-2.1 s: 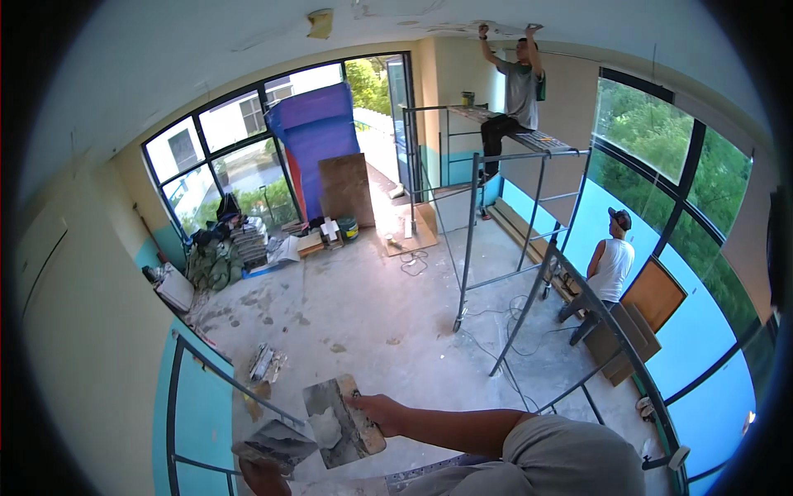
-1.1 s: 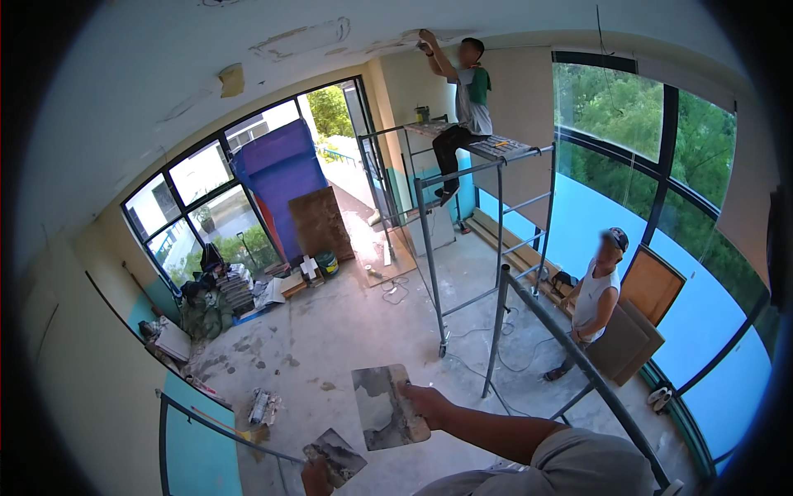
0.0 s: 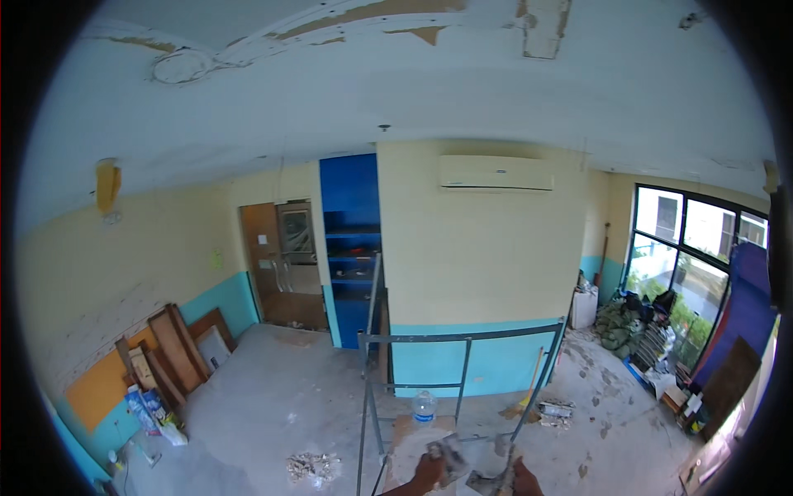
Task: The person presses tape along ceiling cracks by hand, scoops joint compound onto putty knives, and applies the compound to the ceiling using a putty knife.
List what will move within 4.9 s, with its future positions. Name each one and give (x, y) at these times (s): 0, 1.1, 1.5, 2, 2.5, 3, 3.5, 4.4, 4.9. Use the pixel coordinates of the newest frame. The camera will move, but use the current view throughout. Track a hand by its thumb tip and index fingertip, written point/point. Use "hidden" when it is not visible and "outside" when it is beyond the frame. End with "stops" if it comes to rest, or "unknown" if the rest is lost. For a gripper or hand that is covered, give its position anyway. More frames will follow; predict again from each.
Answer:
wide putty knife with wooden grip: (447, 459) (453, 449) (491, 459) (496, 418) (482, 387) (477, 374) (458, 331) (458, 350) (423, 185)
larger putty knife with joint compound: (493, 466) (536, 453) (545, 455) (537, 424) (508, 412) (481, 418) (486, 389) (502, 363) (519, 394)
left hand: (445, 463)/(443, 464) (446, 452)/(439, 438) (472, 467)/(484, 459) (480, 433)/(492, 425) (471, 400)/(478, 389) (471, 382)/(472, 374) (459, 336)/(455, 330) (449, 362)/(451, 350) (421, 195)/(406, 183)
right hand: (523, 460)/(499, 464) (560, 455)/(549, 448) (572, 452)/(556, 449) (557, 420)/(549, 421) (523, 412)/(520, 412) (503, 409)/(495, 413) (509, 384)/(495, 382) (526, 361)/(512, 356) (541, 394)/(529, 383)

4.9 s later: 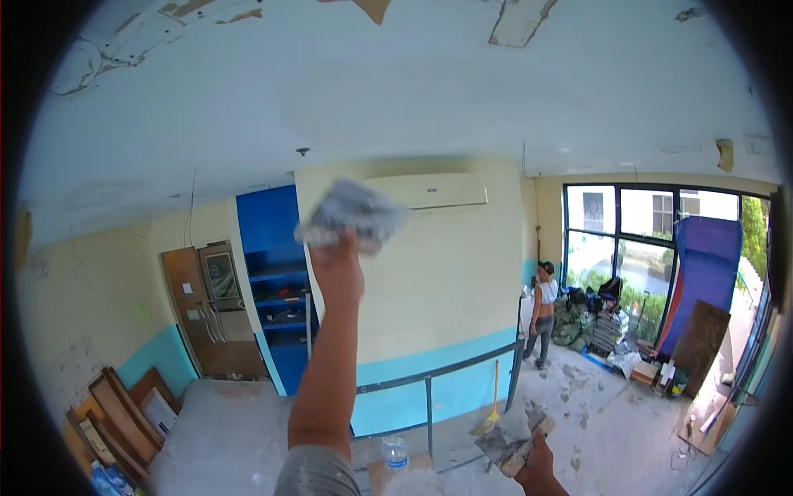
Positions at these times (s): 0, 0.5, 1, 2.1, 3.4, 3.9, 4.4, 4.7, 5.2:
wide putty knife with wooden grip: (353, 217) (329, 5) (300, 40) (222, 46) (327, 192) (438, 464) (385, 484) (414, 470) (414, 443)
larger putty knife with joint compound: (514, 436) (551, 443) (551, 450) (557, 442) (523, 450) (477, 457) (469, 452) stops
left hand: (352, 231)/(329, 216) (320, 13)/(323, 11) (310, 47)/(292, 53) (223, 54)/(231, 52) (297, 195)/(303, 204) (436, 453)/(440, 465) (378, 486)/(367, 479) (408, 473)/(394, 466) (407, 450)/(390, 440)
right hand: (540, 430)/(521, 421) (574, 442)/(559, 434) (574, 450)/(561, 442) (573, 440)/(556, 439) (536, 439)/(520, 438) (495, 441)/(477, 443) (495, 436)/(480, 440) (493, 440)/(481, 440) (485, 447)/(479, 440)

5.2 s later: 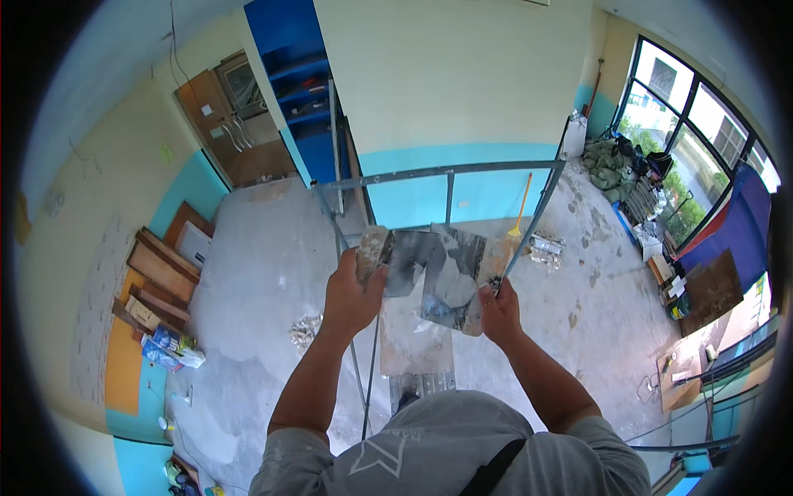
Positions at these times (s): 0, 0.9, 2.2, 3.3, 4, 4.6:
wide putty knife with wooden grip: (393, 260) hidden hidden (296, 159) (332, 281) (359, 304)
larger putty knife with joint compound: (465, 279) hidden hidden (442, 266) (415, 268) (421, 263)
right hand: (483, 284)/(479, 272) (528, 281)/(519, 273) (557, 286)/(549, 286) (465, 253)/(450, 253) (439, 254)/(431, 255) (448, 250)/(439, 250)

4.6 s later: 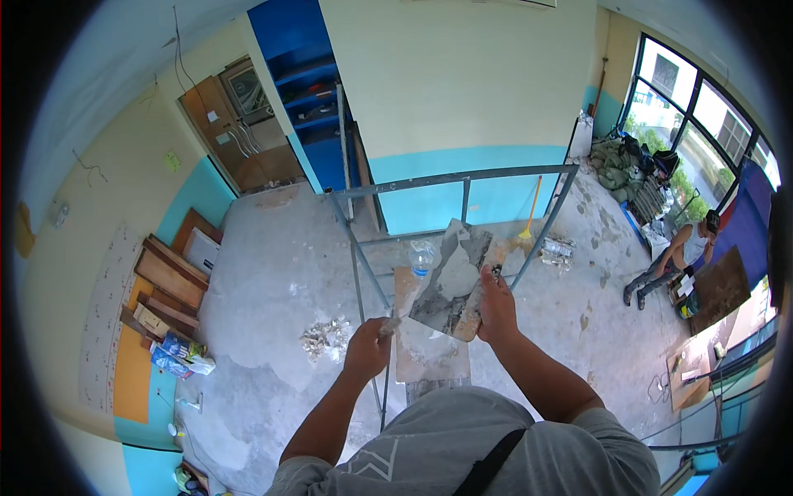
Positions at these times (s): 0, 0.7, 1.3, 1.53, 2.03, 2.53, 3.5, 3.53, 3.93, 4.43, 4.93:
wide putty knife with wooden grip: (393, 322) (382, 284) (59, 183) hidden hidden hidden hidden hidden hidden hidden (151, 2)
larger putty knife with joint compound: (456, 280) (440, 274) (437, 278) (442, 268) (469, 252) (480, 252) (465, 251) (465, 253) (463, 258) hidden hidden
left hand: (387, 331)/(383, 320) (370, 289)/(356, 279) (71, 159)/(61, 164) unknown
right hand: (484, 268)/(473, 267) (453, 285)/(454, 274) (457, 266)/(453, 261) (463, 255)/(454, 255) (499, 253)/(489, 249) (506, 253)/(497, 250) (493, 251)/(483, 250) (493, 252)/(483, 251) (492, 255)/(481, 255) (521, 271)/(509, 268) (529, 308)/(539, 294)

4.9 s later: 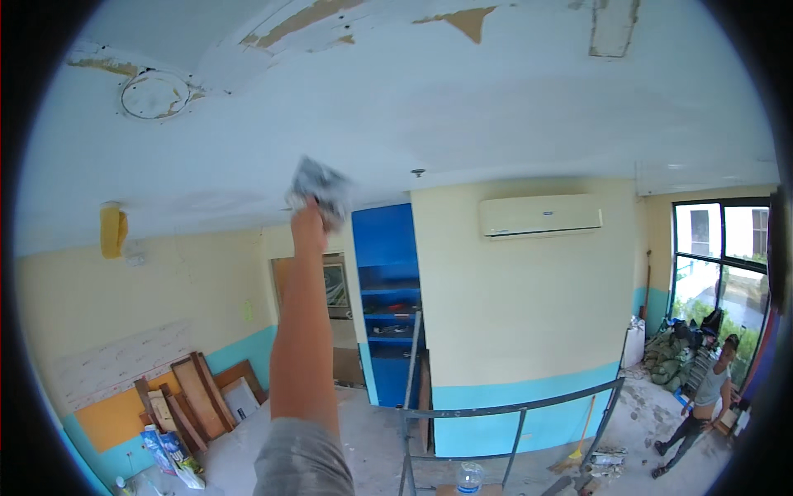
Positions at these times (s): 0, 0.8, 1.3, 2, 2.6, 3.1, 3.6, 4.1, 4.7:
wide putty knife with wooden grip: (318, 192) outside outside outside outside outside outside outside outside
left hand: (309, 199)/(321, 203) outside outside outside outside (358, 13)/outside outside outside outside/(171, 15)
right hand: outside/(579, 493) outside outside outside outside outside outside outside outside

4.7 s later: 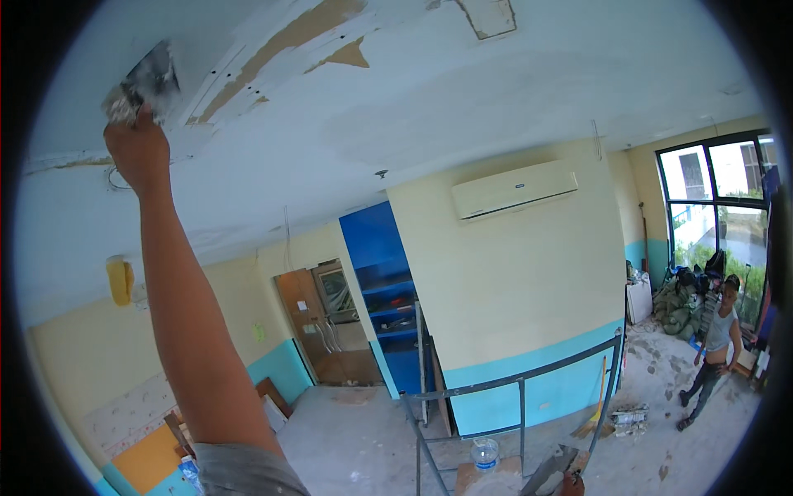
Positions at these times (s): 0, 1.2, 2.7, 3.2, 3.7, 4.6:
wide putty knife with wooden grip: (144, 87) outside outside (523, 448) outside (740, 99)
larger putty knife with joint compound: (555, 471) (493, 481) outside outside hidden hidden
left hand: (153, 104)/(130, 125) outside/(421, 495) outside (519, 456)/(524, 452) outside (734, 116)/(714, 103)
right hand: (568, 476)/(565, 473) (520, 472)/(510, 473) outside/(582, 494) outside unknown

